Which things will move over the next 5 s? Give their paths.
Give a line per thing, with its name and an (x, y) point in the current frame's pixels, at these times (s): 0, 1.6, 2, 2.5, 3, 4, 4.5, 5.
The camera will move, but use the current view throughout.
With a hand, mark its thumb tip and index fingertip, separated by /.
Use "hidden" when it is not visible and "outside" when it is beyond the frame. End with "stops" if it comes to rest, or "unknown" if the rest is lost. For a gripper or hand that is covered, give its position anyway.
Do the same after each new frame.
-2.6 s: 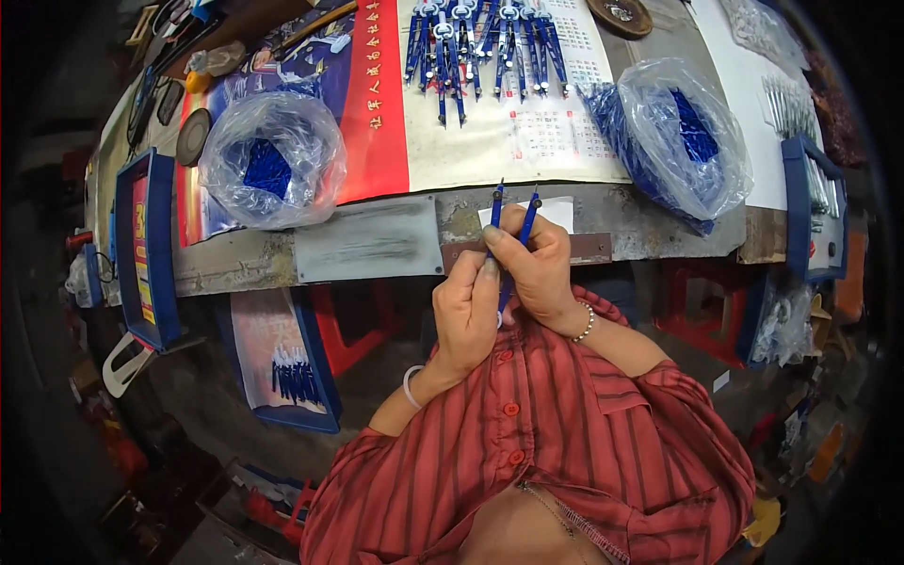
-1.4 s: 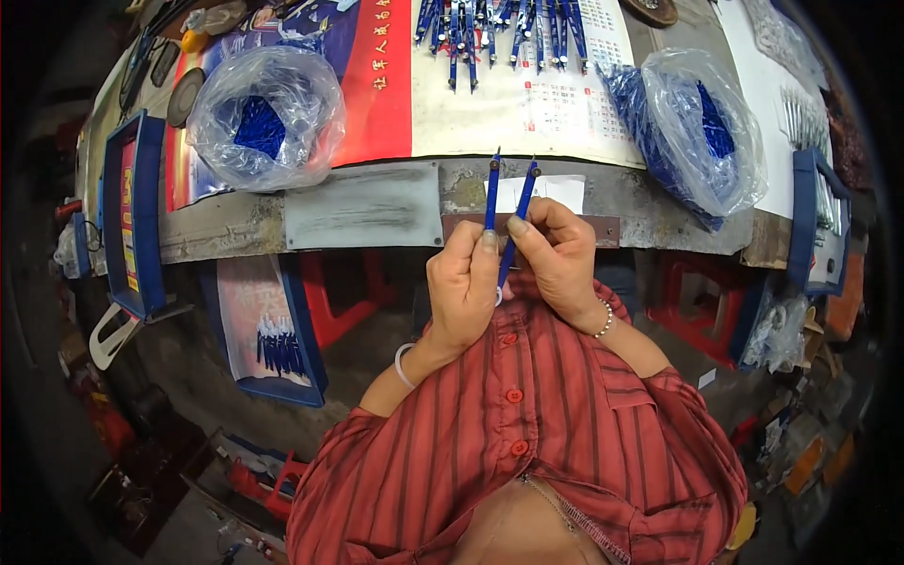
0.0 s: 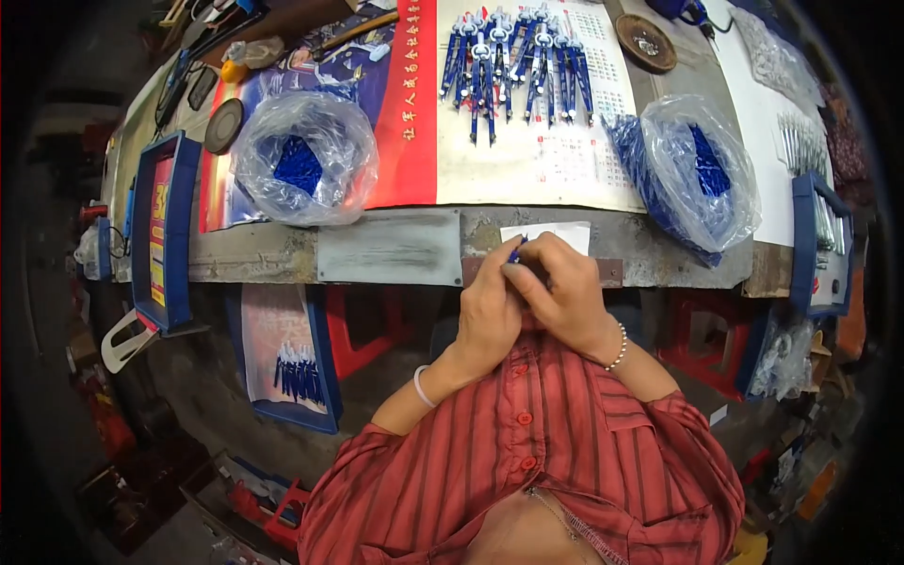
blue drawing compass with white head: (517, 256) (543, 180) (542, 182) (545, 184) (543, 181) (546, 184) (541, 181) (535, 241)
left hand: (514, 276)/(513, 240) (536, 232)/(532, 233) (534, 231)/(527, 231) (536, 233)/(527, 231) (532, 229)/(530, 226) (535, 233)/(525, 229) (534, 240)/(528, 236) (521, 302)/(517, 313)
right hand: (512, 266)/(525, 266) (535, 172)/(542, 176) (534, 155)/(545, 178) (534, 163)/(537, 175) (532, 165)/(536, 179) (538, 165)/(540, 177) (544, 183)/(544, 179) (546, 282)/(545, 273)

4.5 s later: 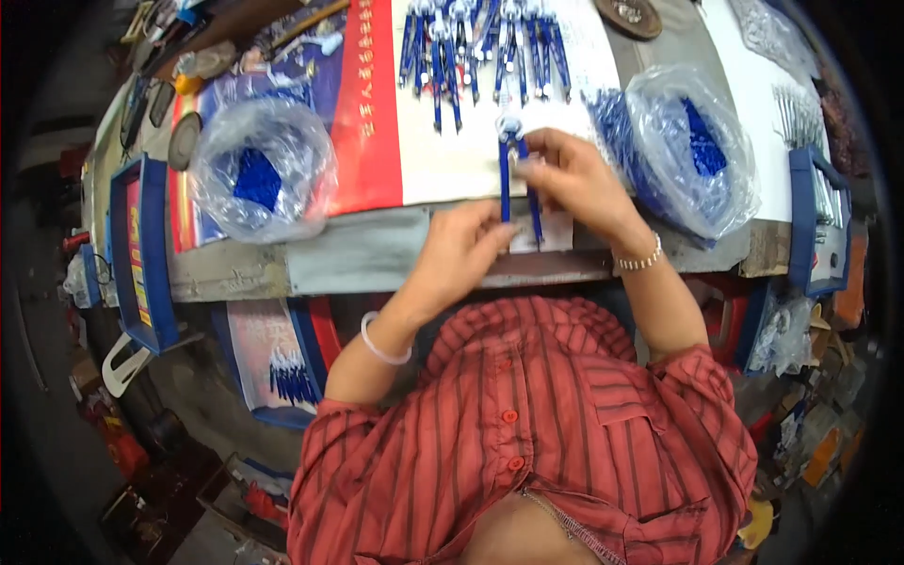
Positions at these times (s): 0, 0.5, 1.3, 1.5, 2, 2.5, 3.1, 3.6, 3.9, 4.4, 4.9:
blue drawing compass with white head: (516, 169) (511, 240) (583, 284) (594, 283) (584, 272) (474, 289) (290, 386) hidden hidden hidden hidden
blue drawing compass with white head: (444, 73) (444, 73) (444, 73) (444, 73) (444, 73) (444, 73) (444, 73) (444, 73) (449, 67) (432, 141) (510, 284)
left hand: (511, 235)/(505, 230) (500, 307)/(497, 317) (563, 323)/(555, 326) (577, 322)/(566, 324) (569, 309)/(563, 315) (450, 322)/(438, 309) (308, 390)/(306, 390) (295, 378)/(288, 368) (376, 330)/(374, 317) (408, 313)/(397, 298) (499, 299)/(513, 271)
right hand: (518, 173)/(519, 166) (525, 286)/(524, 275) (577, 329)/(572, 315) (590, 326)/(586, 315) (584, 315)/(584, 308) (501, 326)/(488, 295) (424, 350)/(421, 333) (485, 157)/(483, 148) (459, 70)/(467, 40) (458, 147)/(442, 112) (669, 169)/(668, 145)

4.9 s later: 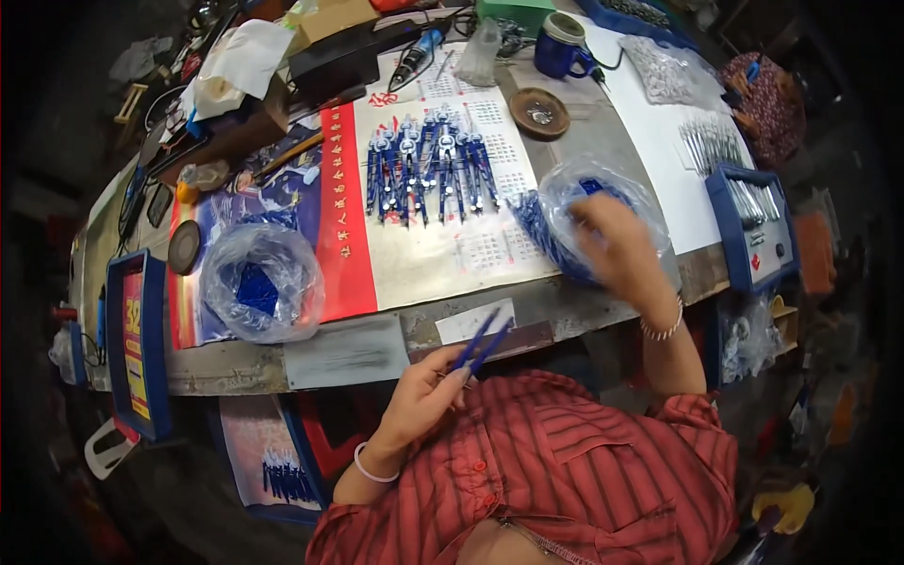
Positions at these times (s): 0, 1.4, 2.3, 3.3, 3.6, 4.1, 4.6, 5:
blue drawing compass with white head: (470, 360) (466, 333) (459, 333) (469, 340) (455, 370) (381, 388) (375, 390) (378, 382)
small blue plastic strip: hidden (516, 318) (488, 350) (484, 328) hidden hidden hidden hidden
left hand: (463, 373)/(472, 351) (453, 344)/(468, 324) (471, 356)/(464, 324) (475, 356)/(480, 347) (443, 366)/(476, 371) (374, 387)/(386, 388) (377, 387)/(391, 387) (380, 385)/(393, 383)
right hand: (577, 243)/(573, 225) (515, 306)/(503, 300) (495, 349)/(493, 333) (478, 329)/(475, 319) (465, 344)/(457, 333) (321, 539)/outside (271, 272)/(266, 271) (260, 267)/(258, 257)

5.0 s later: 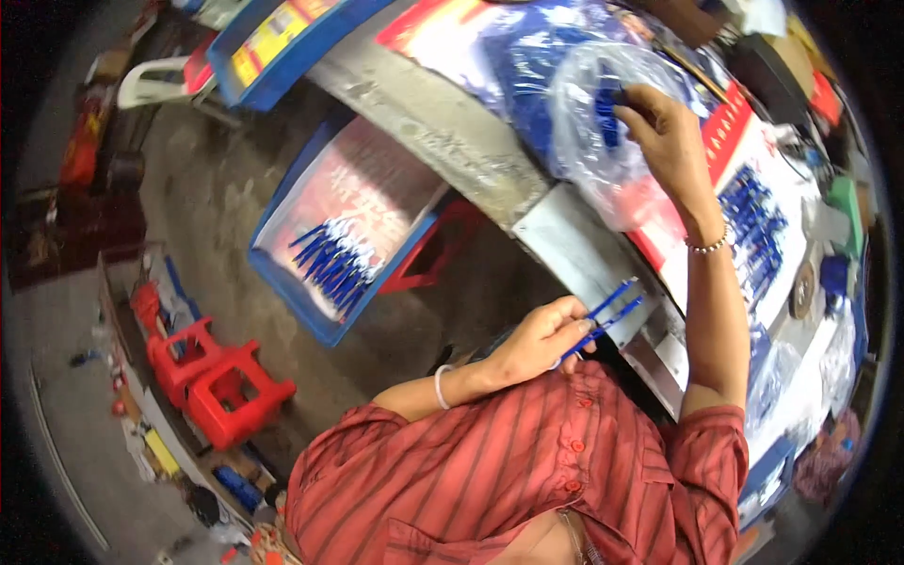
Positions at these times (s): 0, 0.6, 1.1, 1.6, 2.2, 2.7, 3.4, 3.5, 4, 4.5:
blue drawing compass with white head: (595, 323) (631, 320) (644, 340) (650, 348) (656, 346) (675, 366) (673, 365) (675, 368) (675, 352) (674, 364)
small blue plastic strip: (617, 102) (692, 321) (691, 340) (665, 357) (681, 347) hidden hidden hidden hidden hidden
left hand: (587, 323)/(590, 329) (612, 331)/(617, 325) (634, 353)/(641, 345) (636, 357)/(641, 342) (640, 353)/(643, 345) (660, 374)/(650, 380) (658, 371)/(648, 379) (657, 373)/(650, 381) (672, 366)/(669, 357) (669, 379)/(670, 371)
right hand: (622, 111)/(621, 98) (705, 312)/(691, 298) (685, 350)/(691, 327) (678, 349)/(678, 348) (668, 350)/(693, 337) (690, 351)/(679, 357) (684, 349)/(676, 353) (692, 349)/(681, 356) (768, 393)/(775, 384) (772, 387)/(777, 384)

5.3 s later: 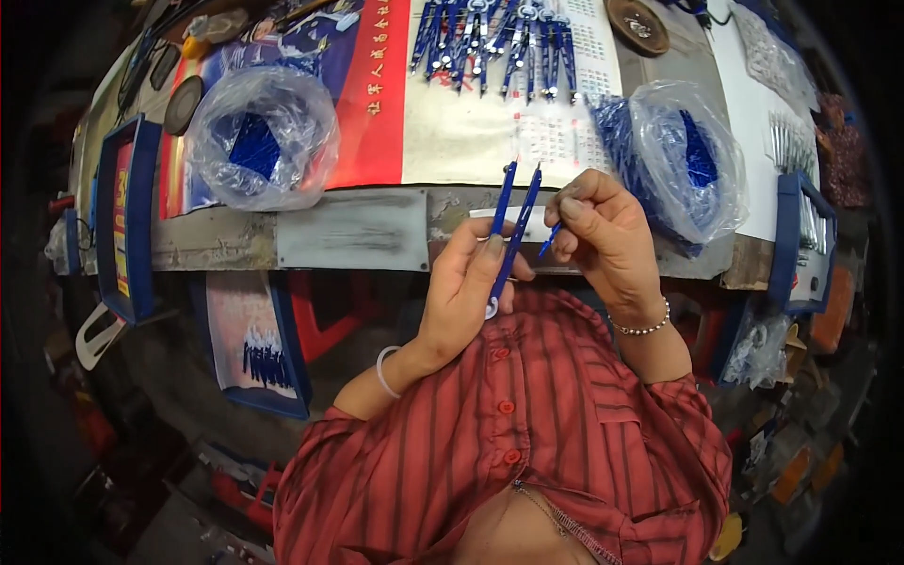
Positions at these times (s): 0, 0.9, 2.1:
blue drawing compass with white head: (507, 233) (491, 237) (408, 267)
small blue plastic strip: (551, 237) (511, 233) hidden
left hand: (494, 241)/(511, 232) (466, 237)/(497, 227) (396, 271)/(413, 280)
right hand: (569, 199)/(572, 198) (518, 224)/(526, 215) (279, 146)/(271, 135)

